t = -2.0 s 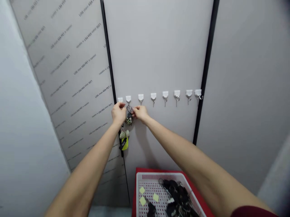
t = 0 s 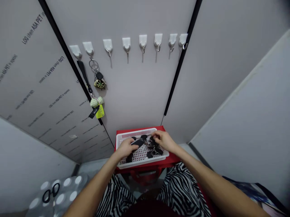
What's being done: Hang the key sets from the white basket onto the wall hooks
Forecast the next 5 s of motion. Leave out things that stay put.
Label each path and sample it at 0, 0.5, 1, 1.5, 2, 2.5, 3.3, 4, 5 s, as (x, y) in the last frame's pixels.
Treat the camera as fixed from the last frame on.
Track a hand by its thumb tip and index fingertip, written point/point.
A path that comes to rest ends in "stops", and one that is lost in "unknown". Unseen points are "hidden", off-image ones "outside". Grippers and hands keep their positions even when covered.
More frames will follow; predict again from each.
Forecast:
black fob with leather strap: (139, 143) (136, 137) (133, 134) (122, 124) (116, 85) stops
left hand: (139, 147)/(138, 147) (137, 141)/(138, 137) (137, 131)/(138, 131) (123, 108)/(123, 110) (113, 65)/(114, 70) (118, 103)/(118, 98) (133, 150)/(134, 139) (132, 143)/(132, 136) (129, 144)/(133, 133)
right hand: (156, 137)/(151, 137) (142, 132)/(137, 131) (138, 131)/(134, 128) (117, 101)/(117, 99) (105, 56)/(109, 58) (127, 90)/(127, 89) (144, 145)/(141, 139) (143, 141)/(141, 134) (136, 139)/(133, 135)

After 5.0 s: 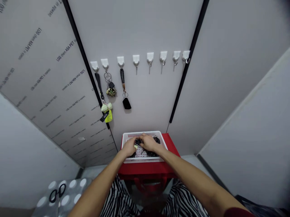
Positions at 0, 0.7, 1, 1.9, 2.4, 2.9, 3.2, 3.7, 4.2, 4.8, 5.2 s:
key set with silver clip: (139, 142) (139, 142) (140, 143) (142, 131) (137, 86) stops
ring of black-headed keys: hidden hidden hidden hidden hidden (149, 141) (147, 143) (145, 142) (146, 143) (153, 98) (150, 73)
left hand: (134, 149)/(138, 138) (135, 148)/(138, 141) (136, 144)/(138, 141) (142, 127)/(143, 126) (137, 78)/(138, 79) (138, 119)/(139, 116) (145, 147)/(146, 140) (142, 142)/(144, 141) (143, 142)/(145, 138) (151, 99)/(150, 93) (150, 74)/(150, 66)
right hand: (141, 144)/(138, 140) (145, 139)/(141, 138) (144, 146)/(140, 141) (140, 124)/(138, 124) (134, 68)/(136, 67) (146, 107)/(145, 105) (150, 144)/(147, 140) (150, 144)/(146, 139) (147, 143)/(144, 142) (156, 89)/(154, 92) (155, 62)/(152, 66)

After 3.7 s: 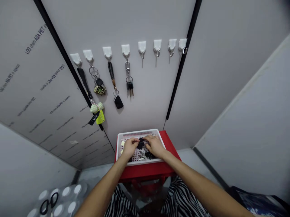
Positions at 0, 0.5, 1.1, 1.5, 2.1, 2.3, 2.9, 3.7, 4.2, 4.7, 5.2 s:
ring of black-headed keys: (141, 143) (142, 145) (148, 95) (143, 65) (143, 70) stops
bunch of black and silver keys: hidden hidden hidden hidden (150, 154) (150, 151) (147, 147) (140, 140) (143, 138) (150, 125) (159, 64)
left hand: (138, 143)/(140, 142) (139, 144)/(141, 139) (145, 96)/(143, 90) (142, 67)/(141, 58) (144, 147)/(146, 141) (149, 153)/(149, 147) (145, 144)/(145, 148) (139, 138)/(139, 138) (141, 134)/(141, 134) (149, 117)/(152, 117) (153, 71)/(159, 65)
right hand: (146, 145)/(142, 139) (143, 145)/(140, 144) (149, 85)/(148, 89) (147, 52)/(144, 58) (154, 143)/(151, 141) (155, 149)/(151, 146) (152, 145)/(150, 144) (153, 142)/(150, 141) (146, 137)/(142, 139) (152, 119)/(152, 121) (167, 54)/(169, 57)

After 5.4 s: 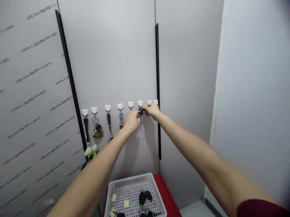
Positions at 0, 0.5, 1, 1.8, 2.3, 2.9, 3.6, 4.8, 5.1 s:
pair of large black-headed keys: (145, 197) (145, 197) (139, 194) (138, 171) (150, 136) (150, 115) stops
bunch of round black-headed keys: (146, 214) (146, 214) (146, 214) (146, 214) (146, 214) (146, 214) (140, 208) (159, 113) (158, 115)
left hand: (139, 119)/(141, 113) (135, 175)/(137, 169) (139, 203)/(140, 194) (140, 176)/(140, 171) (143, 142)/(146, 137) (142, 145)/(145, 139) (137, 205)/(139, 206) (154, 125)/(155, 120) (149, 131)/(150, 125)
right hand: (143, 108)/(144, 109) (145, 160)/(142, 159) (144, 192)/(144, 195) (141, 172)/(141, 173) (150, 131)/(151, 133) (155, 113)/(154, 111) (146, 205)/(141, 204) (160, 108)/(158, 107) (162, 111)/(161, 111)

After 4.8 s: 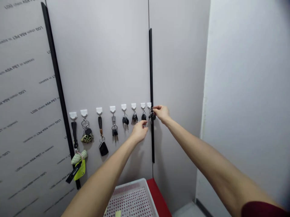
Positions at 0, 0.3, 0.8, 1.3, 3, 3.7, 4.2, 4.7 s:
keychain with green bow, yellow tag and black strap: (79, 160) (79, 160) (79, 160) (79, 160) (60, 129) (115, 197) outside outside
key set with round black and yellow charm: (87, 136) (87, 136) (87, 136) (87, 136) (83, 123) (120, 184) hidden hidden
black fob with leather strap: (102, 139) (102, 139) (102, 139) (102, 139) (91, 123) (129, 181) (141, 206) (141, 206)
key set with silver clip: (115, 129) (115, 129) (115, 129) (115, 129) (115, 129) (115, 129) (114, 126) (113, 112)
ring of black-headed keys: (126, 121) (126, 121) (126, 121) (126, 121) (126, 121) (126, 121) (125, 120) (125, 110)
left hand: (147, 129)/(148, 123) (142, 134)/(143, 129) (106, 142)/(92, 126) (98, 133)/(82, 114) (73, 110)/(68, 111) (118, 176)/(117, 177) (117, 130)/(111, 127) (110, 109)/(110, 111)
right hand: (153, 110)/(152, 110) (155, 114)/(154, 113) (116, 144)/(123, 124) (102, 132)/(113, 108) (78, 109)/(79, 114) (122, 179)/(125, 184) (122, 124)/(127, 116) (125, 110)/(123, 110)

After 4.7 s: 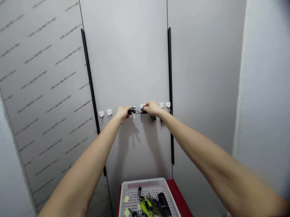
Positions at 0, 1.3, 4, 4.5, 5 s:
key set with silver clip: (134, 112) (146, 118) hidden hidden hidden
left hand: (132, 109)/(132, 110) (146, 115)/(143, 105) (142, 198)/(143, 205) (136, 197)/(137, 193) (127, 122)/(134, 136)
right hand: (145, 110)/(143, 110) (144, 99)/(143, 100) (174, 104)/(175, 106) (160, 179)/(162, 183) (149, 120)/(146, 133)

